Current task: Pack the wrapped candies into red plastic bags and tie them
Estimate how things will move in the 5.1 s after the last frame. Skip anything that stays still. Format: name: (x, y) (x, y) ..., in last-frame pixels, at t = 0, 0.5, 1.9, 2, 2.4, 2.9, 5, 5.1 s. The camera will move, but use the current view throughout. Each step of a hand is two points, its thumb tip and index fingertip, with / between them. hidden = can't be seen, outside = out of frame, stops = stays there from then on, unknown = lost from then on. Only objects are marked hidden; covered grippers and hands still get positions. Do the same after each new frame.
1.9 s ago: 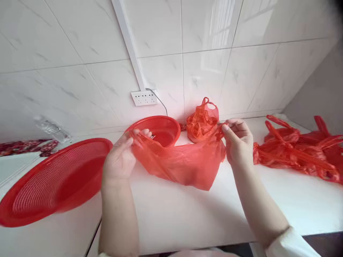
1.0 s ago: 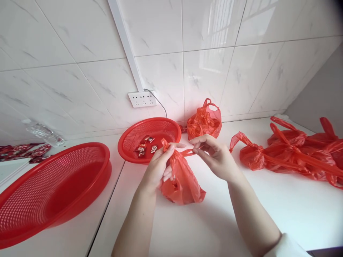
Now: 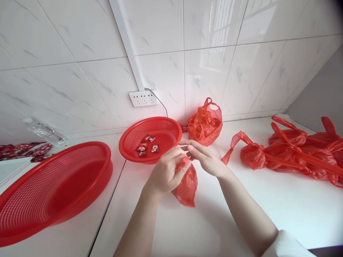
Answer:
red plastic bag: (186, 183) (185, 180) (192, 169) (192, 168) (196, 163) (265, 143) hidden hidden
left hand: (190, 161)/(188, 173) (177, 149)/(179, 168) (176, 151)/(172, 163) (175, 152)/(172, 162) (176, 154)/(174, 159) (180, 158)/(179, 163) (182, 160)/(180, 160) (183, 156)/(181, 151)
right hand: (189, 147)/(179, 147) (191, 146)/(191, 147) (208, 139)/(209, 139) (197, 148)/(200, 143) (206, 158)/(199, 158) (261, 135)/(263, 136) unknown

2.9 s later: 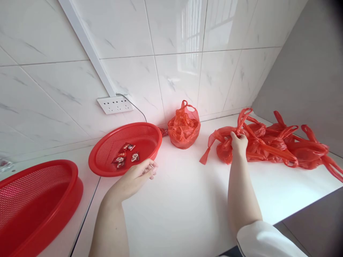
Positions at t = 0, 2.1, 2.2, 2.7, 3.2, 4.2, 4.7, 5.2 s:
red plastic bag: hidden hidden hidden (153, 163) (140, 173) (161, 188) (164, 202) (167, 205)
left hand: (157, 168)/(157, 172) (159, 169)/(158, 168) (159, 165)/(158, 159) (164, 163)/(153, 142) (133, 148)/(136, 154) unknown

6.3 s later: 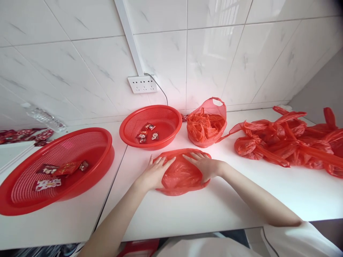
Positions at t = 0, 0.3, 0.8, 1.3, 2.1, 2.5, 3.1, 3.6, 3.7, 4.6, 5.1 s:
red plastic bag: (181, 172) (181, 170) (191, 160) (191, 160) (191, 160) (191, 160) (191, 160) (191, 160) (191, 160) (193, 153) (189, 158)
red plastic colander: (151, 127) (151, 127) (150, 127) (144, 120) (174, 118) (167, 119) (179, 114) (164, 114) (160, 113) (144, 101) (184, 116)
dark red and white wrapped candy: (155, 136) (155, 136) (155, 136) (153, 132) (169, 148) (172, 150) (189, 149) (203, 147) (203, 147) (203, 147) (200, 151)
red candy packet: (141, 138) (141, 138) (141, 138) (135, 133) (153, 143) (159, 153) (167, 156) (162, 152) (161, 151) (158, 151) (173, 157)
small bunch of wrapped candies: (148, 128) (148, 128) (148, 128) (141, 119) (163, 138) (166, 143) (175, 144) (169, 142) (167, 141) (164, 137) (181, 144)
left hand: (166, 187)/(175, 159) (169, 181)/(171, 155) (145, 138)/(153, 143) (154, 152)/(154, 148) (163, 160)/(162, 152) (160, 157)/(159, 149) (167, 161)/(169, 153) (160, 157)/(154, 148) (158, 156)/(152, 147) (157, 156)/(153, 148) (166, 158)/(166, 154)
right hand: (203, 185)/(184, 155) (203, 180)/(188, 153) (198, 156)/(190, 136) (200, 163)/(194, 152) (170, 159)/(170, 145) (188, 157)/(181, 153) (175, 171)/(174, 151) (182, 163)/(175, 162) (188, 158)/(181, 159) (174, 178)/(165, 175) (180, 162)/(174, 154)

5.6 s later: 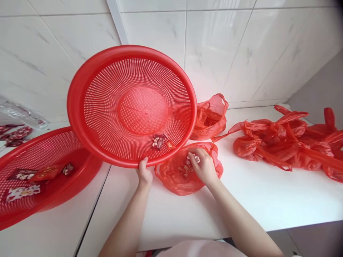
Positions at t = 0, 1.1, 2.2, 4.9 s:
red plastic colander: (132, 107) (159, 111) (128, 108) outside
dark red and white wrapped candy: (196, 158) (185, 168) (194, 157) (194, 160)
small bunch of wrapped candies: (162, 142) hidden (180, 162) (180, 162)
left hand: (146, 157)/(144, 153) (152, 159)/(151, 157) (143, 158)/(141, 155) unknown
right hand: (191, 154)/(188, 155) (185, 165)/(175, 161) (188, 158)/(185, 151) (100, 213)/(97, 192)

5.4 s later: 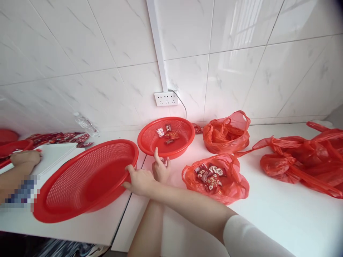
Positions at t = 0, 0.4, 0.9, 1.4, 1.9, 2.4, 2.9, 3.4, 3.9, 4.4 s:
red plastic bag: (215, 178) (215, 178) (218, 182) (226, 165) (236, 188) (225, 177) (210, 168) (211, 172) (229, 169) (220, 161)
red plastic colander: (87, 180) (97, 173) stops
right hand: (120, 186)/(125, 169) (152, 205)/(147, 190) (233, 174)/(237, 174) (247, 146)/(246, 151) (233, 167)/(227, 167) (225, 149)/(225, 144) (222, 166)/(220, 165) (219, 146)/(211, 138) (234, 134)/(231, 148) (278, 117)/(273, 138)

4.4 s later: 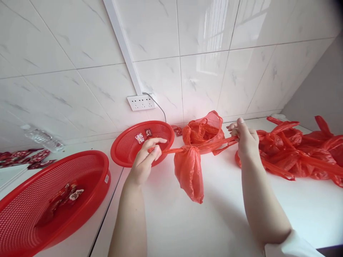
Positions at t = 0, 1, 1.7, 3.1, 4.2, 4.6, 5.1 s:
red plastic bag: (189, 170) (222, 163) (294, 175) (294, 180) stops
red plastic bag: hidden hidden hidden (201, 132) (199, 141) (211, 108) (155, 143)
red bag of spare bags: (204, 132) (204, 132) (204, 132) (204, 132) (198, 157) (199, 148) (200, 145)
left hand: (159, 147)/(165, 147) (177, 160)/(174, 165) (177, 160)/(176, 164) (176, 165)/(176, 168) (187, 168)/(189, 164) (194, 163)/(186, 148) (166, 142)/(161, 136)
right hand: (240, 119)/(239, 138) (229, 153)/(226, 155) (304, 158)/(305, 160) (210, 128)/(207, 127) (209, 126)/(208, 127) (238, 119)/(225, 114) (194, 173)/(197, 174)

